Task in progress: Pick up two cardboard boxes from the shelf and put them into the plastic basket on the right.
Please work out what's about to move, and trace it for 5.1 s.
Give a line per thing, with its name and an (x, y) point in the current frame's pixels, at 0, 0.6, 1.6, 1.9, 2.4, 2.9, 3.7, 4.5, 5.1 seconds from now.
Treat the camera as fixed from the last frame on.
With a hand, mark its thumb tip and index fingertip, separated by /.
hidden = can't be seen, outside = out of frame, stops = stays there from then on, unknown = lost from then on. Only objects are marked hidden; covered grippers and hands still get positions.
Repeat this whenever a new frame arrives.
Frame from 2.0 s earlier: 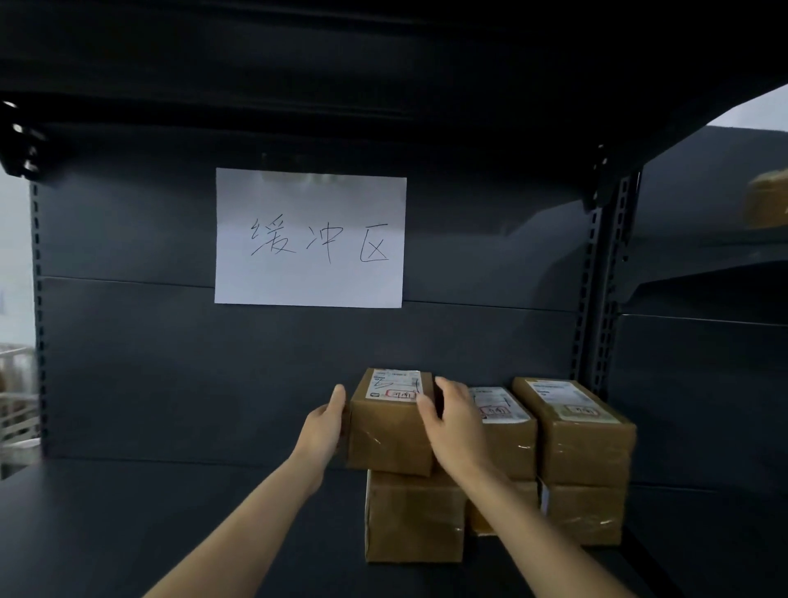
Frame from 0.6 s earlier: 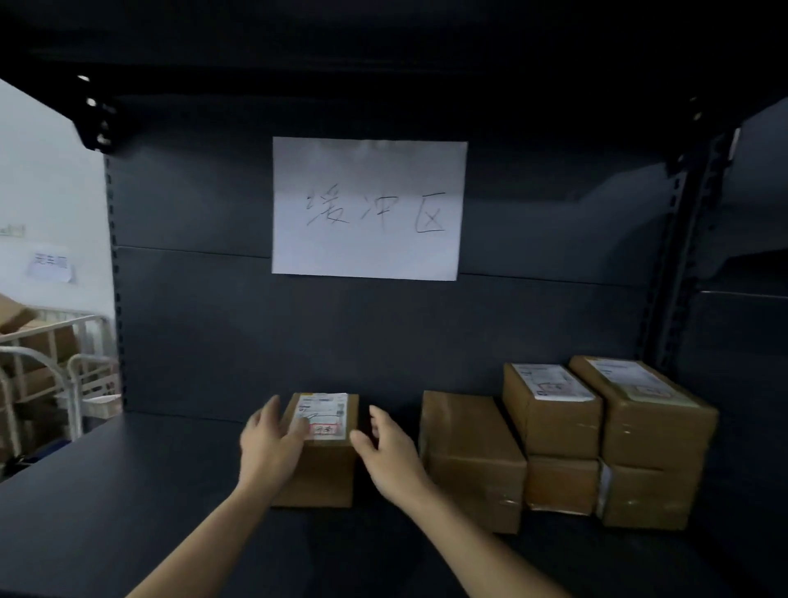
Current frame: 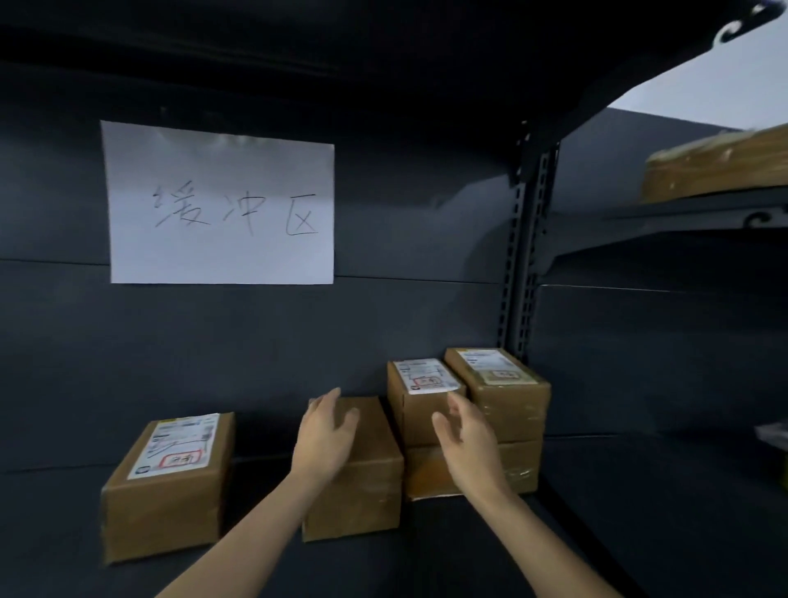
brown box with white shipping label: (170, 485) (170, 485) (170, 485) (170, 485) (170, 485) (163, 479) (158, 471) outside hidden
small brown box with white shipping label: (425, 397) (429, 394) (263, 409) (241, 453) (232, 472) (233, 474) (223, 463) outside hidden
left hand: (351, 405)/(333, 381) (417, 385)/(404, 376) (224, 408)/(223, 400) (202, 445)/(199, 431) (205, 483)/(197, 441) (95, 463)/(64, 453) (84, 476)/(84, 462) outside unknown
right hand: (434, 411)/(444, 384) (444, 407)/(460, 386) (280, 403)/(301, 386) (263, 439)/(282, 428) (252, 463)/(273, 441) (249, 450)/(271, 434) (236, 454)/(251, 430) outside/(211, 559) unknown

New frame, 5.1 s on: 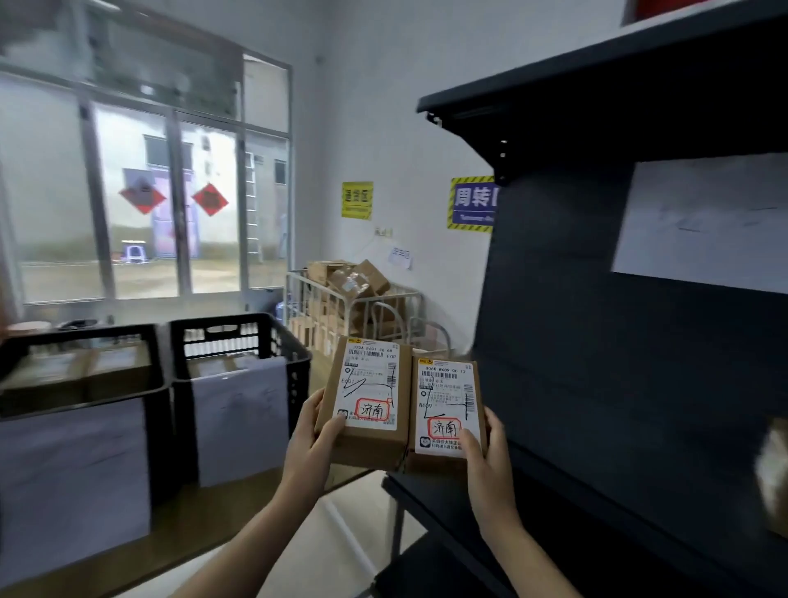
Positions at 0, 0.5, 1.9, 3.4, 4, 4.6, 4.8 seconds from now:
brown box with white shipping label: (366, 402) (166, 371) (220, 336) (209, 417) (207, 416) (208, 412) (209, 410)
small brown box with white shipping label: (443, 414) (241, 376) (261, 328) (246, 401) stops
left hand: (347, 412)/(335, 386) (129, 382)/(132, 358) (216, 343)/(201, 338) (198, 403)/(198, 410) (203, 401)/(183, 400) (208, 413)/(203, 392) (207, 408)/(205, 390)
right hand: (459, 426)/(470, 403) (257, 382)/(266, 364) (268, 332)/(267, 326) (255, 399)/(249, 401) (246, 400)/(250, 392) (241, 409)/(233, 393) (242, 407)/(235, 391)

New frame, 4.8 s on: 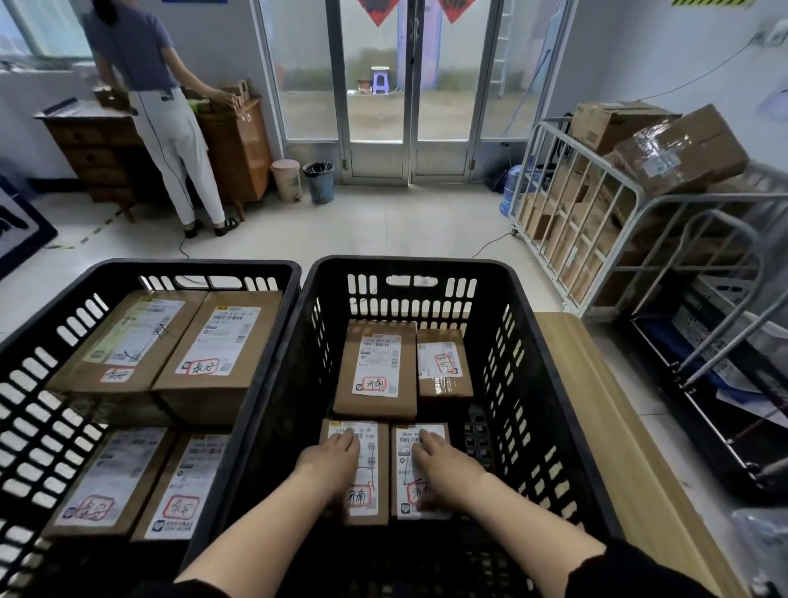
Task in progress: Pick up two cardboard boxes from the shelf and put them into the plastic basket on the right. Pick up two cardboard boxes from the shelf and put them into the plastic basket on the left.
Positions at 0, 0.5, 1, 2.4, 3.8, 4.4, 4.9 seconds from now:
left hand: (349, 488)/(359, 426) (378, 503)/(380, 410) (437, 560)/(452, 470) unknown
right hand: (415, 498)/(411, 435) (421, 487)/(436, 438) (494, 561)/(537, 495) unknown

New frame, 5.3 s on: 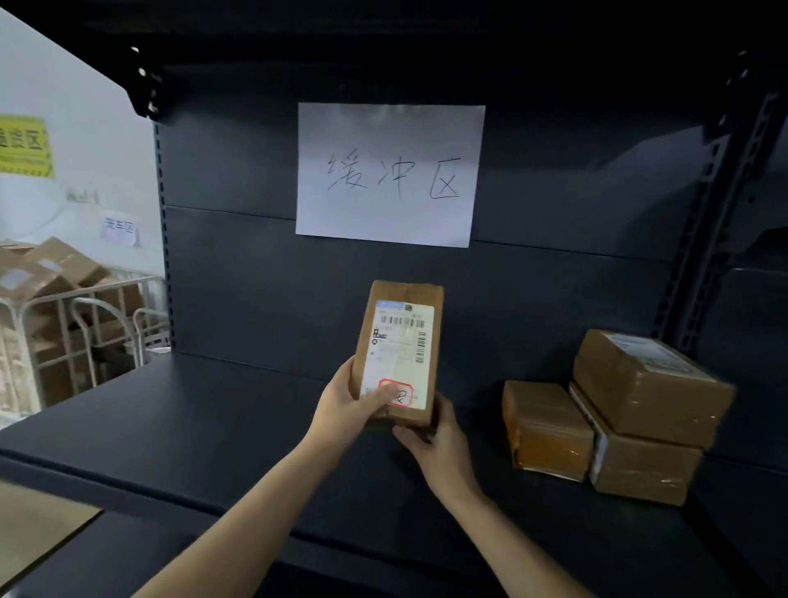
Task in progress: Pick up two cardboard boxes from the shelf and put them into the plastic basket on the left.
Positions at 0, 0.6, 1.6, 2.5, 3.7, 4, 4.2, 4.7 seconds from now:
large taped cardboard box with pale label: (398, 354) (362, 370) (353, 394) stops
cardboard box with white and green label: (653, 386) (653, 386) (653, 386) (647, 369) (453, 425) stops
small cardboard box with orange tape: (547, 428) (547, 428) (547, 428) (547, 428) (547, 428) (554, 422) (553, 423) (576, 386)
left hand: (397, 384)/(379, 357) (344, 372)/(345, 364) (512, 412)/(494, 370) (643, 361)/(608, 349) (545, 415)/(531, 371) (549, 417)/(507, 401) (537, 408)/(509, 410) (571, 397)/(534, 362)
right hand: (392, 432)/(413, 390) (363, 415)/(379, 379) (565, 421)/(582, 393) (684, 385)/(694, 363) (574, 433)/(592, 408) (570, 433)/(594, 415) (566, 427)/(585, 420) (626, 414)/(619, 403)

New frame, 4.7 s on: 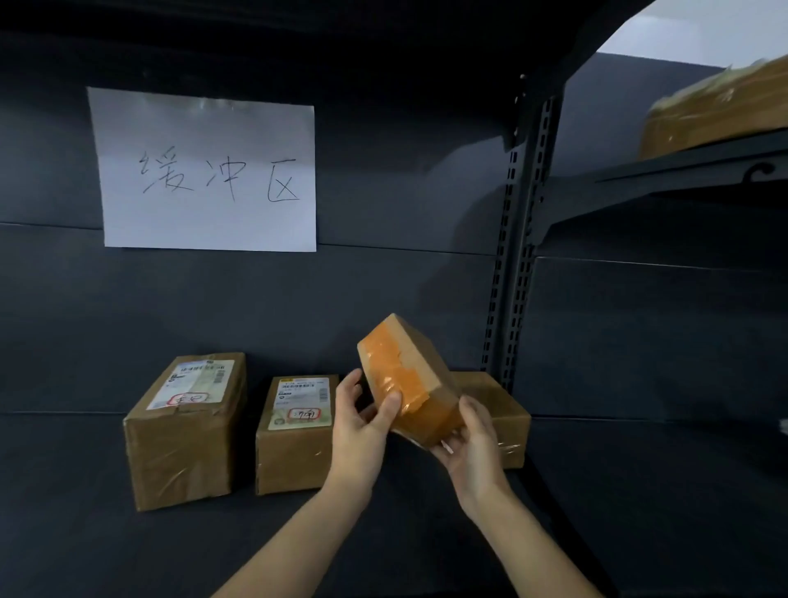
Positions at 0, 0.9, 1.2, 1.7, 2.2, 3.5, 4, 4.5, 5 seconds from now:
large taped cardboard box with pale label: (187, 428) (187, 428) (187, 428) (187, 428) (64, 436) outside hidden hidden hidden
small cardboard box with orange tape: (410, 380) (311, 367) (310, 373) (284, 379) (159, 399) outside outside hidden hidden
left hand: (400, 393)/(371, 363) (290, 371)/(255, 352) (262, 386)/(274, 361) (132, 383)/(104, 367) (14, 414)/(22, 416) outside unknown
right hand: (456, 398)/(453, 389) (322, 380)/(342, 351) (324, 388)/(345, 361) (310, 363)/(320, 363) (189, 376)/(202, 384) outside/(3, 426) outside unknown

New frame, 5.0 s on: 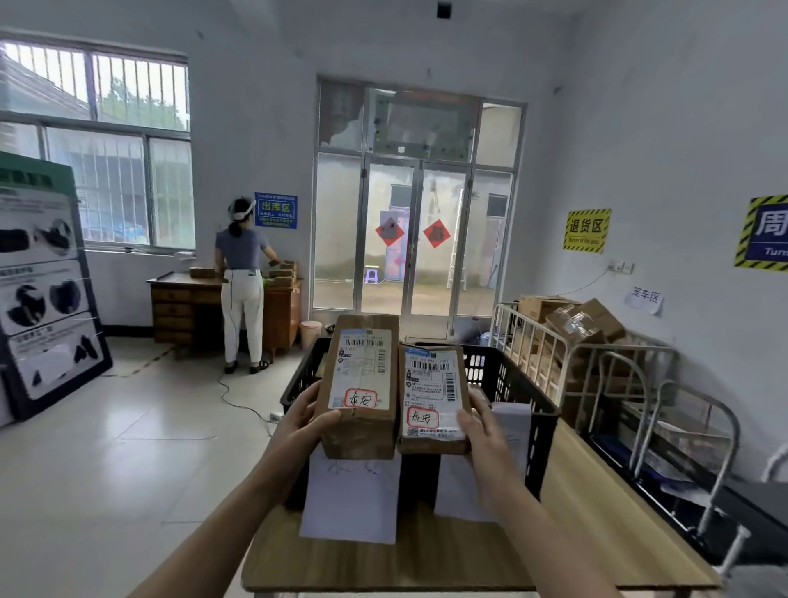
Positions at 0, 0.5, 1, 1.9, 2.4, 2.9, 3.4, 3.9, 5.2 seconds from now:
large taped cardboard box with pale label: (361, 385) (318, 342) (335, 331) (337, 385) (337, 395) (338, 400) (340, 397) (339, 400) (336, 374)
small cardboard box with orange tape: (432, 398) (379, 354) (378, 337) (372, 402) (373, 407) (372, 410) (371, 408) (369, 411) (369, 388)
left hand: (344, 414)/(334, 378) (305, 362)/(301, 338) (326, 347)/(318, 333) (328, 404)/(328, 396) (331, 402)/(328, 395) (333, 399)/(324, 394) (342, 398)/(342, 382) (342, 401)/(341, 387) (365, 388)/(365, 371)
right hand: (455, 414)/(458, 393) (400, 362)/(402, 348) (393, 343)/(394, 335) (381, 412)/(387, 408) (380, 411)/(390, 406) (377, 415)/(382, 409) (364, 413)/(365, 400) (363, 417)/(364, 405) (396, 392)/(405, 375)

